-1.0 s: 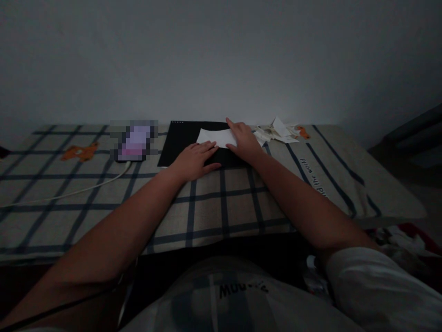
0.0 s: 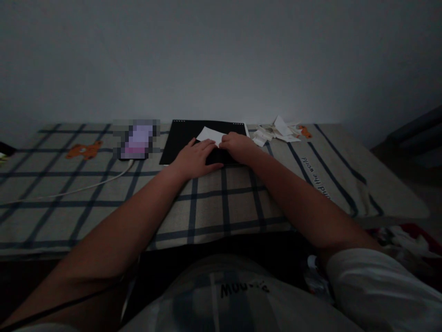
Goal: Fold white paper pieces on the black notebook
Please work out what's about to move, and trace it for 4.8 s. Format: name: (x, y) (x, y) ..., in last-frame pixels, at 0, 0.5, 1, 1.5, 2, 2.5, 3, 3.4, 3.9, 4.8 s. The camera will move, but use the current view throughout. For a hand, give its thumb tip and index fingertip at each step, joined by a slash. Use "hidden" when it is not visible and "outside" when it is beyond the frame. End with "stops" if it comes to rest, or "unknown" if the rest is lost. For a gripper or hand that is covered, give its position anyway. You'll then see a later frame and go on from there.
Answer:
left hand: (220, 164)/(217, 146) (221, 166)/(222, 149) (221, 166)/(221, 149) (222, 165)/(221, 148) (214, 155)/(205, 142) (209, 153)/(203, 141) (220, 163)/(220, 150) (218, 156)/(217, 152) (215, 153)/(217, 148) (216, 151)/(214, 153)
right hand: (224, 146)/(219, 149) (233, 147)/(227, 152) (239, 149)/(236, 153) (227, 150)/(226, 151) (226, 151)/(227, 152) (228, 150)/(224, 150) (224, 151)/(219, 150) (223, 148)/(221, 150) stops

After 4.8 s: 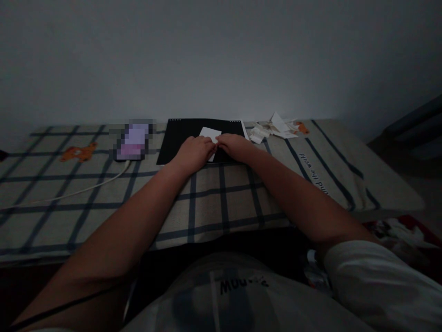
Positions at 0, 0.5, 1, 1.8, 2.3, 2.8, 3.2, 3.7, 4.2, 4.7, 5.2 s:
white sheet of paper: (211, 137) (210, 140) (209, 141) (212, 141) (212, 142) (210, 139) (210, 139) (213, 141) (212, 143) (212, 151) (217, 139)
left hand: (213, 150)/(212, 152) (210, 157)/(209, 161) (209, 161)/(209, 166) (213, 162)/(214, 153) (211, 158)/(213, 154) (209, 155)/(208, 148) (212, 157)/(212, 150) (212, 157)/(211, 149) (211, 156)/(208, 151) (213, 161)/(211, 155) (204, 143)/(204, 145)
right hand: (219, 144)/(215, 147) (219, 145)/(215, 147) (219, 145)/(215, 147) (220, 149)/(217, 152) (222, 148)/(219, 151) (218, 149)/(214, 152) (217, 147)/(212, 151) (224, 152)/(223, 158) (221, 159)/(216, 155) (219, 158)/(216, 160) (222, 133)/(215, 127)

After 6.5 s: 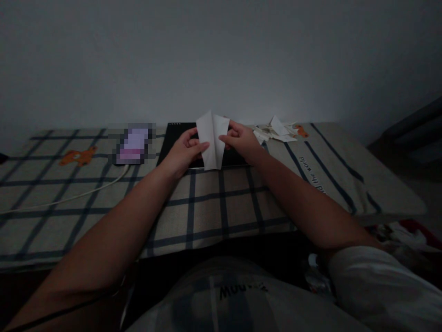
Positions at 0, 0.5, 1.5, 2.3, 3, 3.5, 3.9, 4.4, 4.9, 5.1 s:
white sheet of paper: (213, 140) (211, 149) (210, 151) (209, 153) (209, 153) (209, 148) (210, 150) (209, 148) (212, 152) (212, 154)
left hand: (210, 144)/(202, 130) (194, 145)/(188, 126) (200, 155)/(207, 153) (197, 155)/(207, 154) (205, 156)/(207, 157) (207, 159)/(208, 159) (201, 148)/(199, 147) (210, 154)/(200, 158) (204, 150)/(201, 139) (202, 149)/(200, 138)
right hand: (216, 139)/(214, 124) (225, 146)/(225, 122) (220, 161)/(216, 154) (221, 168)/(215, 161) (221, 166)/(219, 162) (218, 157)/(220, 162) (217, 155)/(212, 155) (214, 156)/(217, 162) (216, 157)/(212, 158) (215, 157)/(213, 158)

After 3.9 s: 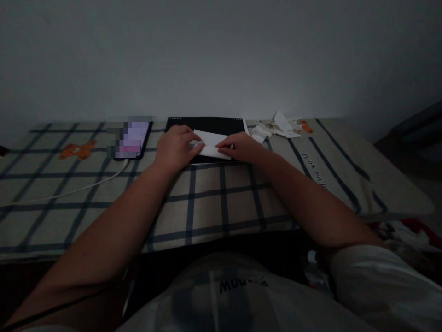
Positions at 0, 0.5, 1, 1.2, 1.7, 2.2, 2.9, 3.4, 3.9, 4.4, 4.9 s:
left hand: (201, 143)/(200, 142) (211, 149)/(200, 153) (205, 145)/(202, 134) (203, 144)/(201, 133) (207, 147)/(207, 140) (208, 149)/(208, 140) (208, 150)/(208, 140) (208, 150)/(208, 139) (209, 150)/(209, 139) (208, 149)/(208, 139) (210, 153)/(209, 140)
right hand: (218, 150)/(213, 150) (215, 152)/(219, 158) (217, 152)/(213, 153) (216, 152)/(214, 153) (219, 153)/(211, 148) (219, 153)/(211, 149) (218, 153)/(211, 148) (219, 152)/(211, 149) (214, 147)/(210, 146) stops

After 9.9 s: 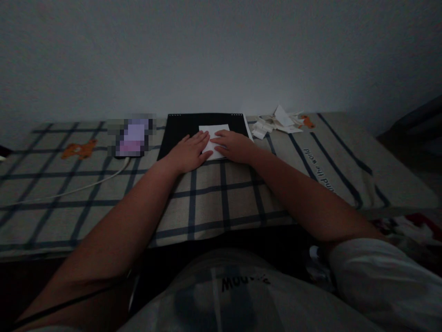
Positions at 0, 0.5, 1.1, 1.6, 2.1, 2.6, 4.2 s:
left hand: (210, 152)/(209, 136) (208, 148)/(208, 136) (203, 146)/(206, 134) (200, 139)/(204, 130) (197, 128)/(200, 127) (199, 135)/(203, 132) unknown

